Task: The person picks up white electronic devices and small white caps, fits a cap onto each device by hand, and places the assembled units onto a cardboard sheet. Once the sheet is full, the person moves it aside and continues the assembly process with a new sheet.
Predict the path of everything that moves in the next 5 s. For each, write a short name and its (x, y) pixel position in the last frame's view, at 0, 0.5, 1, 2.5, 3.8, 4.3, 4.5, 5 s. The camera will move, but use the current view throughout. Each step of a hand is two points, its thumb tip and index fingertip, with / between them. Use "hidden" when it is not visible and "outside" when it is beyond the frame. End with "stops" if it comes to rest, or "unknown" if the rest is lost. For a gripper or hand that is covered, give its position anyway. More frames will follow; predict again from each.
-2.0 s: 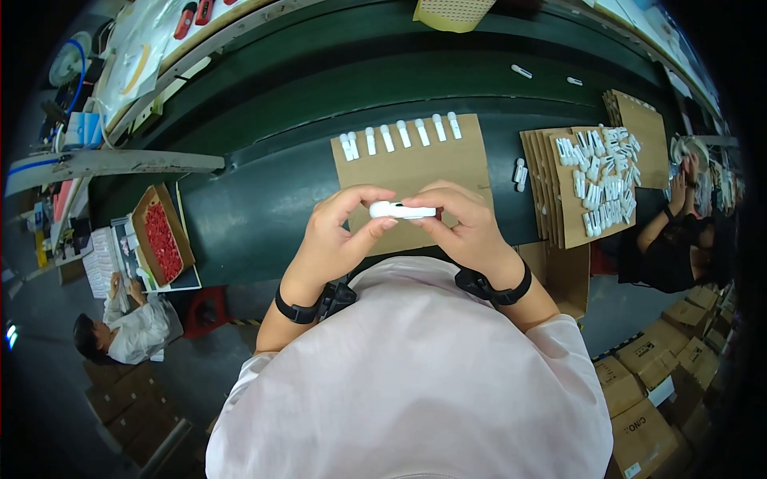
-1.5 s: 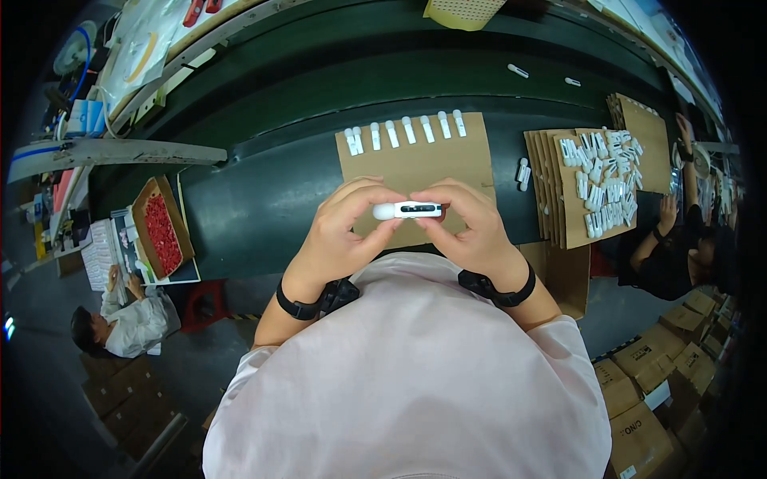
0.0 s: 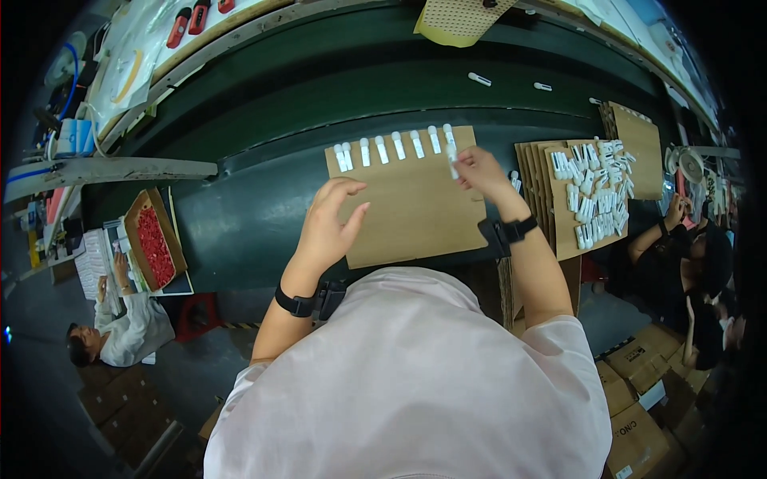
white wand device: (453, 162) (463, 135) stops
white wand device: (479, 79) (479, 79) (460, 72) (390, 288) hidden (339, 188) stops
white wand device: (543, 86) (543, 86) (543, 86) (543, 86) (543, 86) (543, 86) (457, 79) (466, 82)
left hand: (366, 209)/(365, 189) (359, 203)/(357, 189) (329, 227)/(324, 215) (394, 246)/(392, 224) unknown
right hand: (452, 167)/(454, 164) (463, 139)/(472, 138) (456, 88)/(461, 79) (414, 247)/(414, 222) (471, 214)/(470, 196) (484, 106)/(485, 95) (466, 91)/(467, 80) (468, 94)/(470, 89)

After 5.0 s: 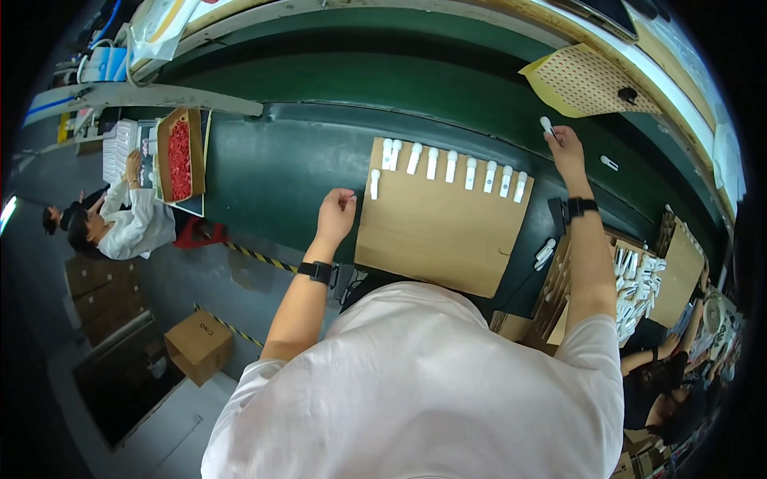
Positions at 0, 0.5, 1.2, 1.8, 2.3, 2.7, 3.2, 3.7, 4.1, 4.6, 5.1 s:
white wand device: (549, 128) (477, 267) (334, 377) (361, 260) (392, 185) stops
white wand device: (609, 163) (609, 163) (609, 163) (609, 163) (609, 163) (609, 163) (609, 163) (537, 122) (534, 123) (454, 336) (334, 425)
left hand: (353, 197)/(350, 194) (368, 193)/(368, 187) (357, 317)/(360, 302) (356, 237)/(360, 222) (384, 185)/(377, 181) (389, 186)/(381, 181) (387, 184)/(375, 179) (353, 207)/(341, 203) (356, 218)/(349, 214) (388, 236)/(387, 225) (385, 304)/(387, 288)
right hand: (545, 136)/(550, 131) (477, 257)/(484, 242) (378, 321)/(377, 311) (388, 251)/(394, 240) (398, 186)/(409, 188) (396, 185)/(408, 188) (442, 172)/(453, 171) (539, 127)/(545, 121) (527, 130)/(531, 120) (460, 264)/(470, 245) (405, 307)/(411, 295)

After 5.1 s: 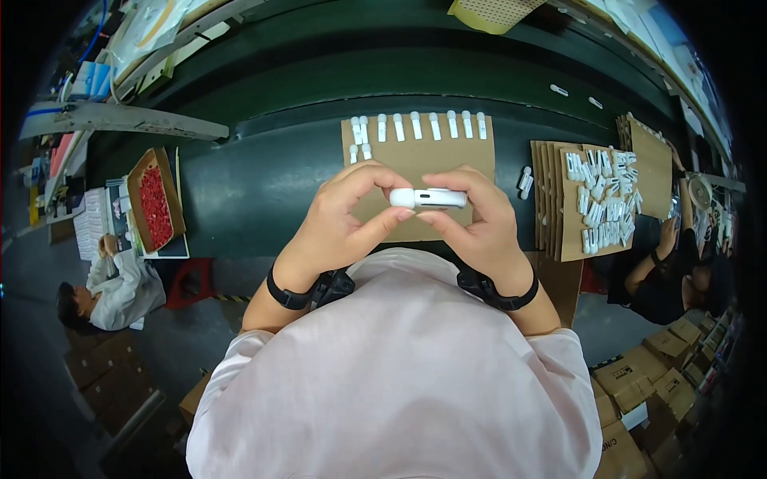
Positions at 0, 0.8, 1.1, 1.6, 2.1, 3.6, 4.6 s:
white wand device: (428, 198) (395, 166) (387, 156) stops
white wand device: (558, 90) (558, 90) (558, 90) (558, 90) (558, 90) (448, 206) (412, 160)
left hand: (407, 211)/(403, 194) (342, 201)/(337, 188) (321, 214)/(317, 204) unknown
right hand: (425, 212)/(429, 190) (398, 176)/(406, 173) (389, 164)/(398, 164) (414, 149)/(423, 148) (515, 98)/(523, 91) (438, 217)/(443, 193) (412, 171)/(419, 166)

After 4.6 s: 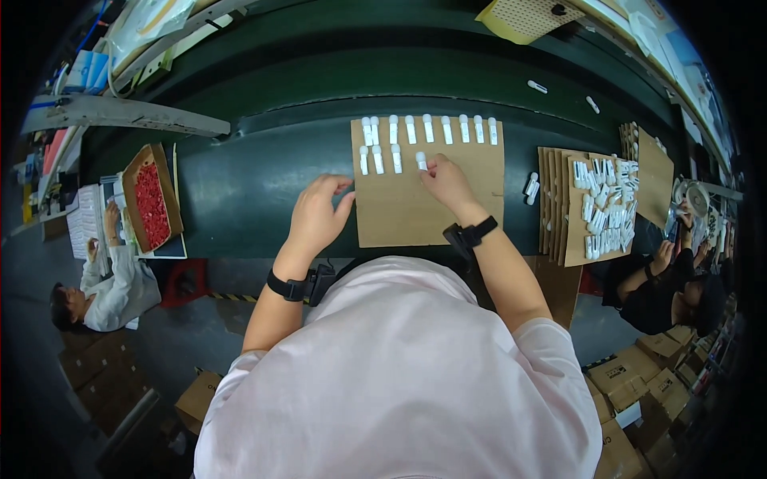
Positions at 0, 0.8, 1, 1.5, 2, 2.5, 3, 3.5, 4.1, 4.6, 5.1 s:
white wand device: (537, 86) (537, 86) (537, 86) (506, 77) (536, 97) (575, 216) (516, 258) (457, 206) (432, 158) (425, 156) (425, 156)
left hand: (353, 195)/(349, 184) (350, 192)/(347, 184) (360, 188)/(355, 179) (342, 213)/(336, 207) (382, 181)/(380, 173) (440, 214)/(441, 190) (434, 229)/(435, 212) (410, 202)/(414, 182) (343, 206)/(340, 195) (366, 194)/(363, 185) (374, 195)/(368, 188)
right hand: (420, 174)/(427, 169) (450, 148)/(459, 147) (501, 120)/(508, 116) (500, 88)/(506, 78) (513, 112)/(515, 103) (478, 217)/(483, 195) (458, 233)/(465, 210) (449, 205)/(446, 187) (427, 165)/(437, 165) (445, 155)/(454, 151) (512, 91)/(518, 85)

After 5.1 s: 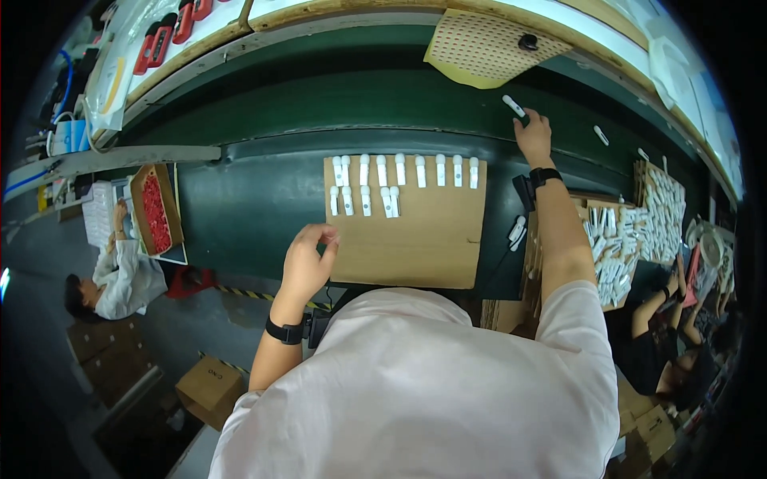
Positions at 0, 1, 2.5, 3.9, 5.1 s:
white wand device: (514, 107) (424, 253) (391, 243) (416, 202) (416, 202)
white wand device: (602, 135) (602, 135) (602, 135) (534, 112) (371, 383)
left hand: (336, 242)/(332, 233) (365, 261)/(368, 245) (351, 263)/(354, 247) (347, 243)/(345, 235) (348, 297)/(352, 277)
right hand: (516, 120)/(525, 112) (429, 252)/(430, 236) (402, 252)/(404, 239) (529, 118)/(537, 110) (401, 311)/(401, 298)

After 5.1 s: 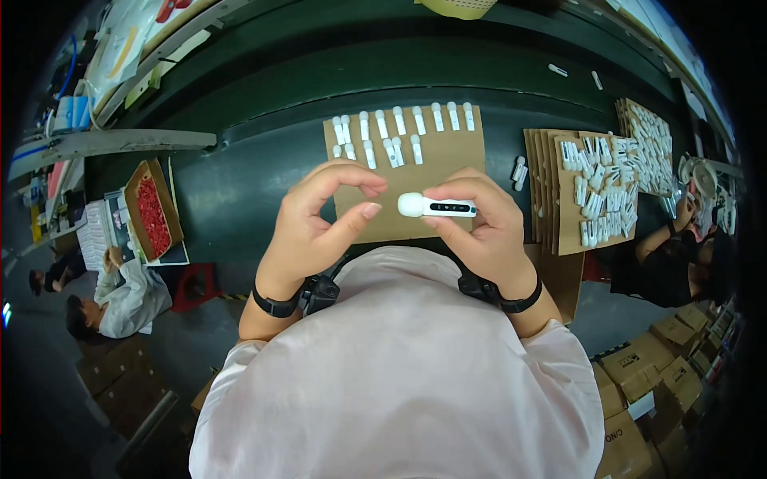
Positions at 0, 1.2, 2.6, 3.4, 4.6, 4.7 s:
white wand device: (437, 207) (436, 164) (437, 145) stops
small bunch of white devices: (519, 172) (519, 172) (519, 169) (537, 231) (642, 173) (637, 166)
right hand: (431, 218)/(430, 194) (435, 174)/(441, 169) (516, 182)/(517, 178) (532, 244)/(531, 240) (638, 181)/(640, 182) (636, 176)/(638, 178)

